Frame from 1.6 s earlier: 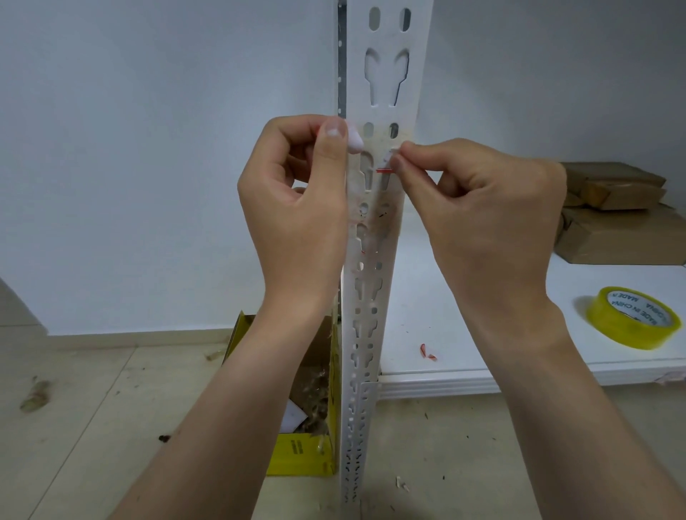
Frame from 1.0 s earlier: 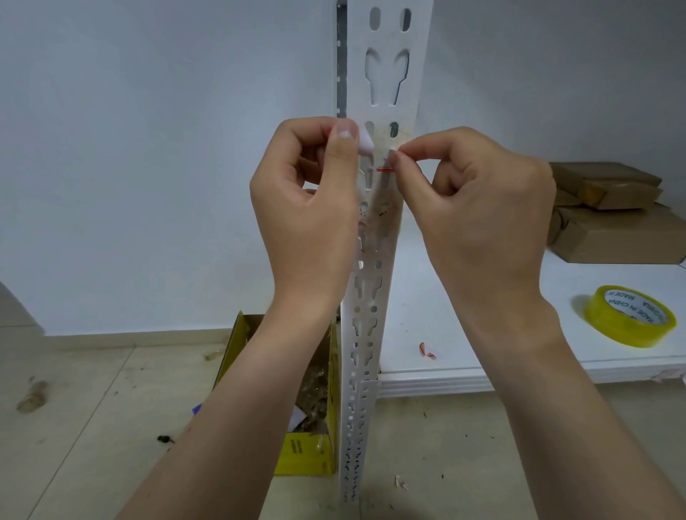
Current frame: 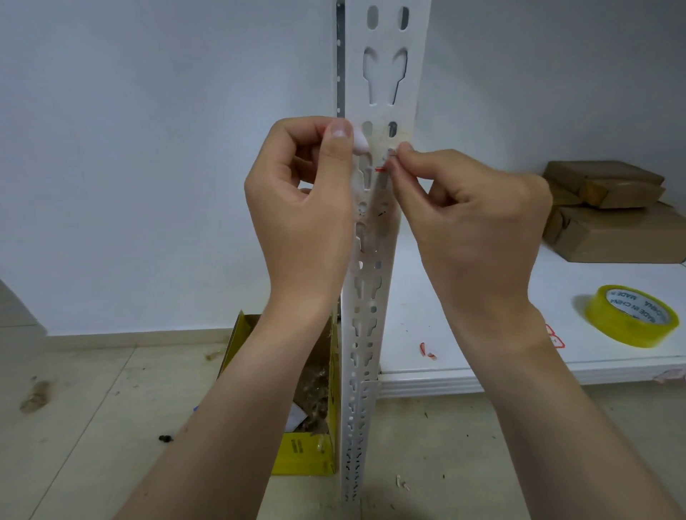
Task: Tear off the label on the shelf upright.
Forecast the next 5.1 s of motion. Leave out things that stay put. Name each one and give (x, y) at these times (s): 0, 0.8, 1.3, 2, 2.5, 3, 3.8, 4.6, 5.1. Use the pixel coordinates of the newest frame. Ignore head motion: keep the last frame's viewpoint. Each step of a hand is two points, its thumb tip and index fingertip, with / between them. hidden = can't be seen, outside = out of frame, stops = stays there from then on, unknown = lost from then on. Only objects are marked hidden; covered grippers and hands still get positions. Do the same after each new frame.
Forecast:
right hand: (406, 151)/(411, 153) (396, 151)/(398, 155) (399, 150)/(401, 153) (400, 151)/(404, 161) (395, 148)/(397, 158) (391, 150)/(394, 153) (390, 156)/(395, 162) (388, 151)/(386, 166) (390, 151)/(388, 165)

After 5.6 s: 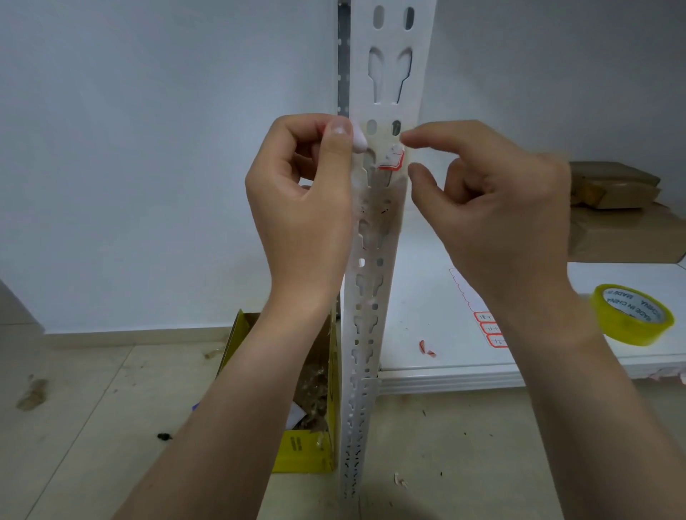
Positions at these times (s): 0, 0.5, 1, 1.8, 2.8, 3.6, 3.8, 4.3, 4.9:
small torn red-edged label scrap: (391, 160) (385, 162) (384, 163) (384, 160) (383, 154) (383, 151) stops
right hand: (424, 154)/(415, 136) (398, 152)/(393, 151) (397, 151)/(391, 153) (396, 147)/(391, 149) (394, 143)/(389, 143) (392, 141)/(388, 138) (394, 139)/(390, 135) (391, 137)/(387, 134) (389, 136)/(385, 132)

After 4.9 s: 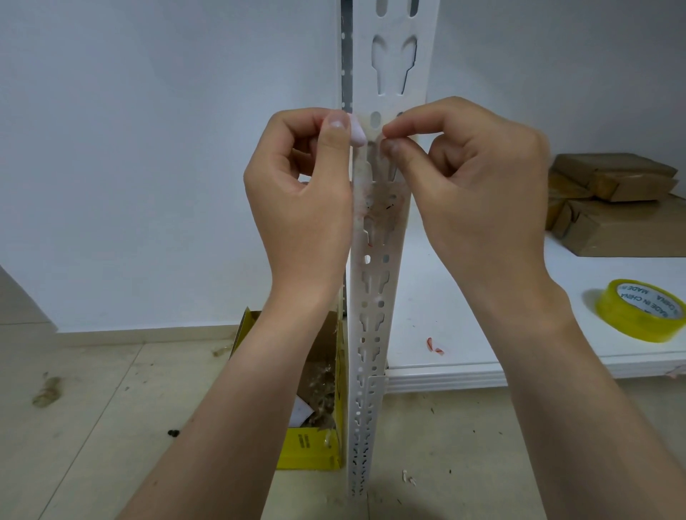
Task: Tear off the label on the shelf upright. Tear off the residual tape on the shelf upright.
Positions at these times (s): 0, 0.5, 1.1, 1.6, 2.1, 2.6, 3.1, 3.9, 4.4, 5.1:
crumpled white label with red border: (357, 132) (357, 134) (429, 152) hidden hidden hidden (446, 343) stops
small torn red-edged label scrap: (384, 140) (403, 95) (452, 113) (494, 279) (486, 305) (479, 328) (473, 349) stops
left hand: (330, 127)/(349, 140) (330, 129)/(349, 142) (404, 137)/(419, 158) (490, 304)/(490, 314) (446, 333)/(441, 334) (470, 323)/(463, 329) (447, 139)/(451, 147) (360, 139)/(354, 114) (373, 139)/(357, 120) (378, 160)/(384, 137)
right hand: (394, 129)/(389, 126) (425, 87)/(422, 86) (463, 102)/(466, 101) (483, 266)/(483, 272) (461, 332)/(462, 331) (485, 321)/(472, 319) (461, 149)/(448, 146) (402, 138)/(415, 121) (391, 128)/(414, 122) (392, 139)/(412, 128)

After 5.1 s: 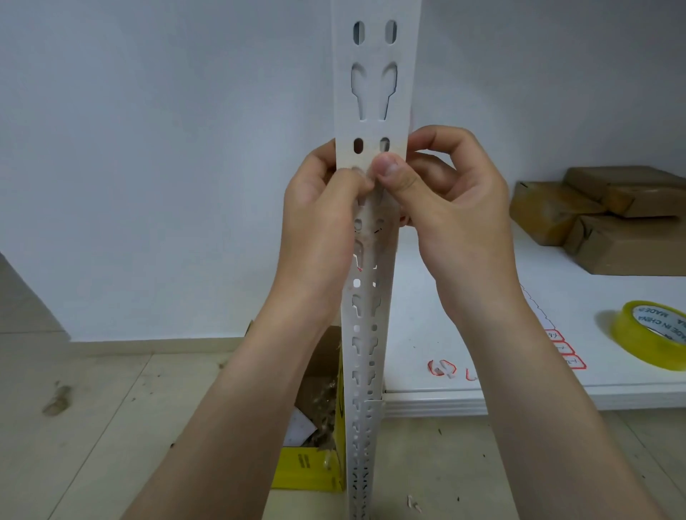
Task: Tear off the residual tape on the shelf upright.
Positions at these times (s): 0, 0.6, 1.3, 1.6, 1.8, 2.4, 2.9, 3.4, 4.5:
left hand: (363, 184)/(372, 159) (369, 185)/(376, 160) (369, 160)/(372, 162) (374, 172)/(379, 164) (377, 170)/(379, 167) (386, 155)/(375, 148) (373, 164)/(368, 148) (384, 156)/(369, 144) (390, 158)/(365, 154)
right hand: (376, 162)/(398, 151) (409, 165)/(397, 155) (421, 158)/(397, 155) (424, 156)/(397, 155) stops

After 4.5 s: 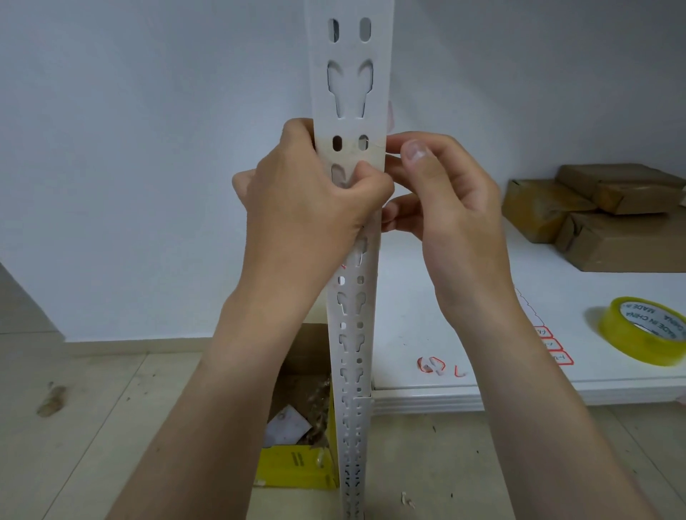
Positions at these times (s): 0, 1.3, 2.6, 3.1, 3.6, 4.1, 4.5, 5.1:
left hand: (371, 156)/(346, 152) (349, 159)/(354, 150) (319, 144)/(350, 156) (321, 138)/(341, 165) (320, 137)/(347, 159) (321, 136)/(341, 163) (323, 138)/(329, 174) (318, 133)/(347, 158)
right hand: (408, 153)/(381, 153) (414, 151)/(380, 154) (370, 163)/(363, 142) (351, 149)/(361, 136) (362, 175)/(389, 149) (367, 164)/(371, 163) (349, 177)/(353, 179) (384, 183)/(343, 155)

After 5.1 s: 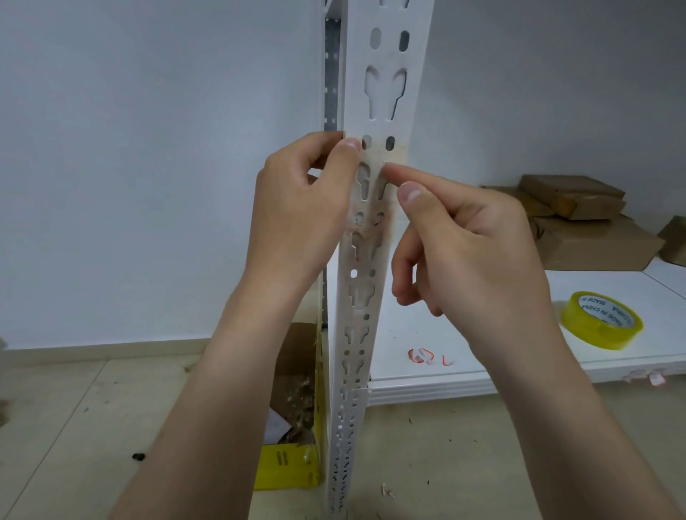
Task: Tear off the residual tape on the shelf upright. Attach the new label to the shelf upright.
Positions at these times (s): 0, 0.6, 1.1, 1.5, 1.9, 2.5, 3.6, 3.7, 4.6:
sheet of red-bordered labels: (532, 328) (532, 328) (532, 328) (532, 328) (533, 320) (547, 298) (534, 237) (532, 238) (508, 300)
left hand: (347, 131)/(370, 157) (348, 138)/(368, 157) (496, 227)/(511, 231) (515, 290)/(519, 293) (499, 295)/(501, 335) (483, 284)/(490, 291) (521, 275)/(530, 287) (519, 275)/(529, 284) (489, 273)/(464, 256)
right hand: (414, 181)/(379, 153) (421, 178)/(380, 168) (523, 268)/(505, 267) (539, 307)/(544, 329) (510, 389)/(496, 338) (574, 316)/(555, 313) (551, 292)/(549, 294) stops

